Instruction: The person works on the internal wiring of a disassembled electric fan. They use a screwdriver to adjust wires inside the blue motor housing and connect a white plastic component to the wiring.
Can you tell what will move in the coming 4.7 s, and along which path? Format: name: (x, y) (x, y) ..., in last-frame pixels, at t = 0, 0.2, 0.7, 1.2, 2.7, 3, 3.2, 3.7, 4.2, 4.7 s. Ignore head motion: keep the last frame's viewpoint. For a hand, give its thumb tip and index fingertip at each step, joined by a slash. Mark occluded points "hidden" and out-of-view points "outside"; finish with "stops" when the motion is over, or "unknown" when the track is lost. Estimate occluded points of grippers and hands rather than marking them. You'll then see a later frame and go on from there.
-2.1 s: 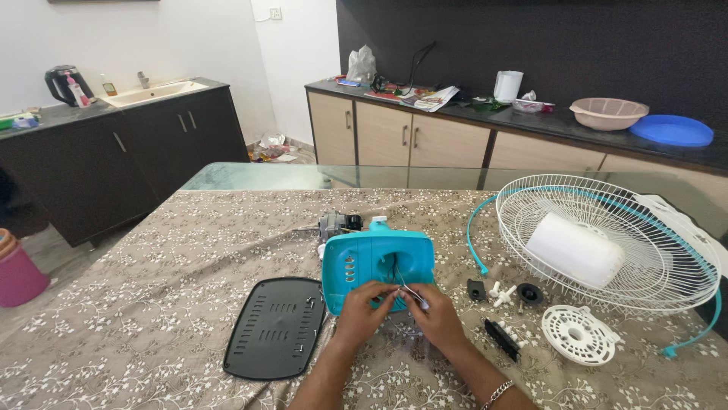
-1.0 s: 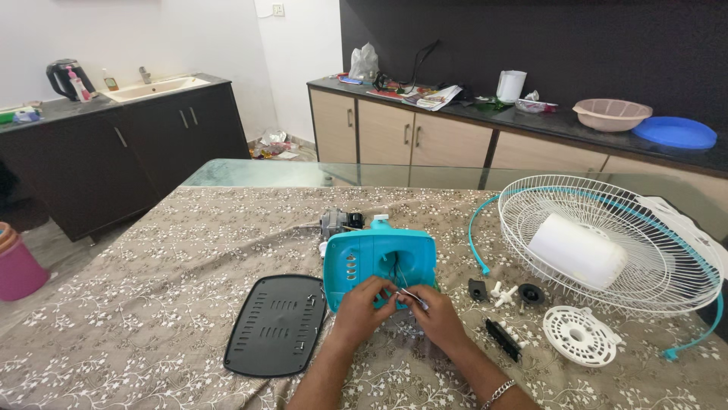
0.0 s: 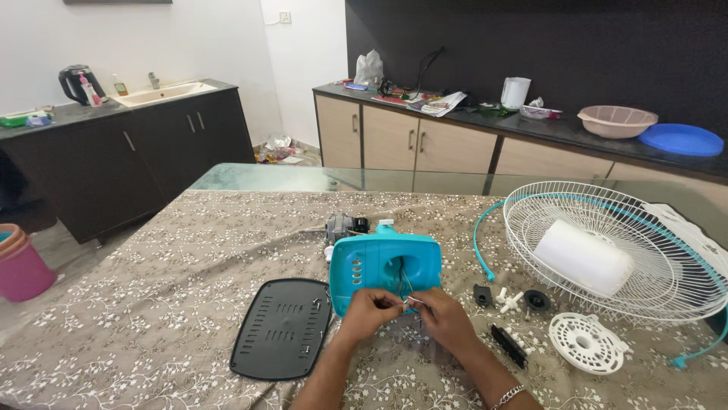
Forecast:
left hand: (403, 309)/(401, 306) (403, 308)/(400, 306) (405, 310)/(406, 307) (401, 303)/(399, 297) (400, 294)/(402, 281) (400, 295)/(401, 285) (401, 298)/(401, 285) (401, 298)/(393, 294) (400, 291)/(400, 291) (404, 293)/(407, 288)

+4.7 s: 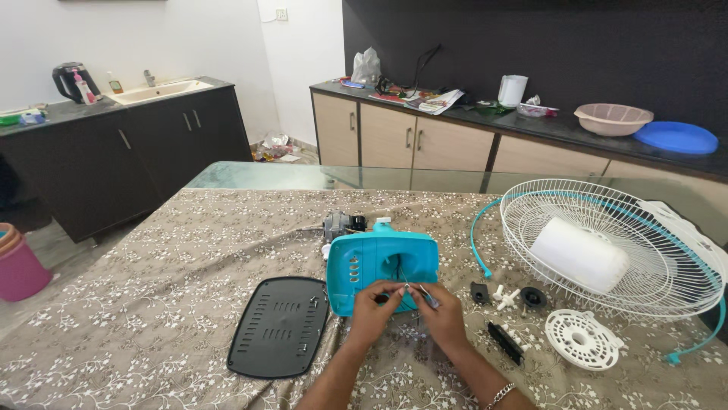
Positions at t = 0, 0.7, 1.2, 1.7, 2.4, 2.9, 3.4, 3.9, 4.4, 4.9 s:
small white plastic wiring component: (431, 301) (425, 307) (426, 306) (425, 305) (424, 306) (426, 304) (422, 305) (414, 314) (390, 315) hidden
left hand: (402, 291)/(405, 287) (397, 291)/(400, 283) (398, 299)/(405, 286) (399, 296)/(399, 288) (399, 294)/(400, 291) (397, 297)/(398, 288) (397, 296)/(397, 291) (394, 292)/(394, 289) (389, 286)/(389, 287) (415, 319)/(413, 306)
right hand: (412, 293)/(413, 283) (411, 298)/(409, 289) (410, 299)/(412, 292) (411, 298)/(411, 291) (410, 299)/(408, 290) (410, 296)/(409, 287) (406, 300)/(408, 290) (408, 297)/(410, 279) (464, 263)/(469, 261) (436, 299)/(436, 287)

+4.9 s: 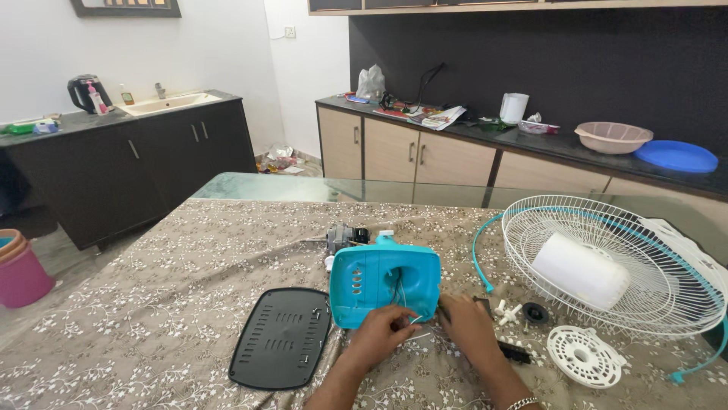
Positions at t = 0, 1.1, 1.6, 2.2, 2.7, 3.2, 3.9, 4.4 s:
green-handled screwdriver: (444, 313) (451, 297) (437, 303) (428, 308) (429, 310) (431, 311) stops
left hand: (417, 331)/(414, 317) (419, 341)/(416, 333) (416, 342)/(418, 337) (415, 341)/(416, 334) (415, 341)/(417, 334) (414, 340)/(417, 333) (417, 337)/(411, 333) (416, 344)/(411, 336)
right hand: (437, 312)/(438, 300) (463, 280)/(454, 282) (439, 287)/(429, 293) (433, 290)/(427, 307) (433, 292)/(430, 315) (435, 294)/(434, 318) (439, 299)/(436, 322) (434, 300)/(435, 322)

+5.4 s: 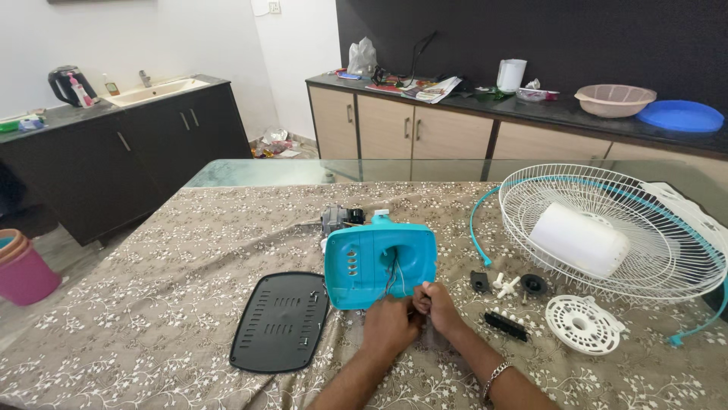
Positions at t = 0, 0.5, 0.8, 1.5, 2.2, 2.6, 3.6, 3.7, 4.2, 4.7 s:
green-handled screwdriver: (424, 296) (424, 297) (421, 299) (421, 297) (427, 279) (435, 290) (450, 277) (450, 276) (463, 272) (467, 273)
left hand: (420, 315)/(412, 310) (417, 313)/(410, 308) (416, 316)/(409, 309) (421, 318)/(411, 307) (413, 312)/(409, 309) (415, 308)/(408, 302) (390, 277)/(385, 276) stops
right hand: (426, 283)/(433, 302) (425, 285)/(430, 306) (423, 289)/(427, 309) (422, 288)/(425, 309) (431, 263)/(430, 286) (443, 270)/(434, 290) (433, 268)/(431, 262) (429, 270)/(431, 268) (450, 262)/(445, 258) (444, 262)/(446, 264)

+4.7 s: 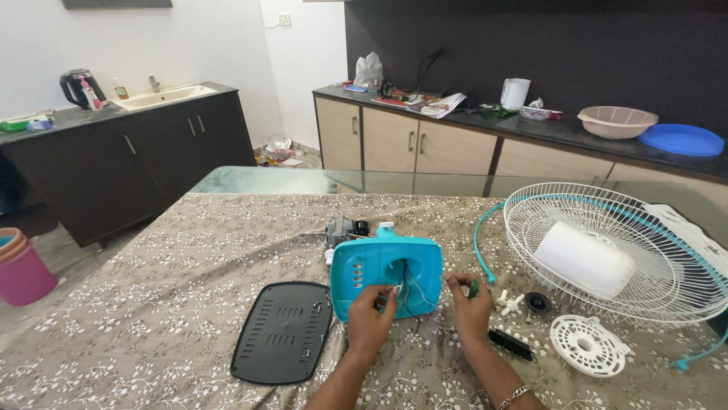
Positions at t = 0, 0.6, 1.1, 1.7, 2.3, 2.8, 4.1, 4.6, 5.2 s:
green-handled screwdriver: (472, 289) (461, 299) (449, 301) (452, 295) (504, 291) hidden (443, 255) (446, 294) (430, 290)
left hand: (396, 293)/(391, 290) (396, 294)/(392, 291) (399, 295)/(396, 292) (415, 322)/(414, 315) (420, 329)/(415, 324) (420, 324)/(419, 319) (422, 325)/(422, 320) (422, 326)/(424, 319) (418, 332)/(420, 325)
right hand: (450, 278)/(452, 279) (434, 297)/(442, 296) (429, 294)/(429, 297) (459, 277)/(456, 298) (554, 326)/(487, 299) outside/(521, 396) (462, 240)/(439, 261) (461, 277)/(446, 291) (435, 282)/(427, 292)

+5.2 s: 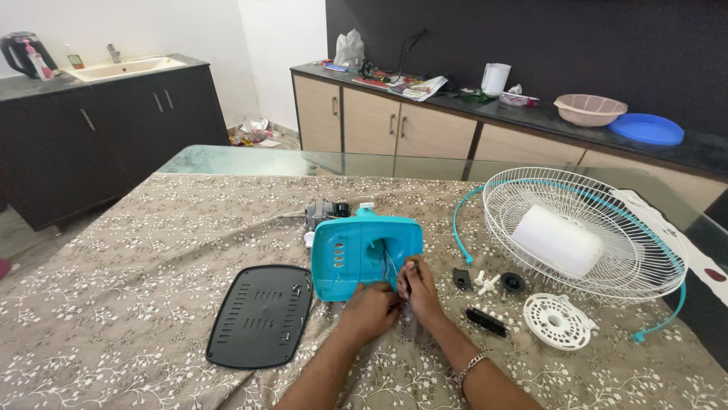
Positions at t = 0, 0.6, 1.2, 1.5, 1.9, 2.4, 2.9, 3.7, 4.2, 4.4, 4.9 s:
green-handled screwdriver: (409, 271) (415, 276) (416, 279) (415, 280) (412, 281) (414, 281) (412, 285) (412, 285) (415, 281) (424, 261) (430, 263)
left hand: (397, 312)/(400, 305) (397, 312)/(398, 308) (399, 311)/(393, 301) (401, 308)/(392, 299) (402, 310)/(391, 307) (408, 311)/(395, 313) (408, 315)/(393, 317) (391, 305)/(385, 311) (388, 310)/(377, 303) (386, 309)/(377, 298) (377, 298)/(377, 291)
right hand: (414, 263)/(406, 273) (420, 261)/(416, 282) (421, 261)/(416, 283) (419, 265)/(416, 289) (415, 267)/(415, 289) (416, 267)/(416, 289) (415, 271)/(415, 293) (415, 272)/(415, 292) (420, 269)/(415, 286) (420, 263)/(417, 264) (419, 262)/(425, 252)

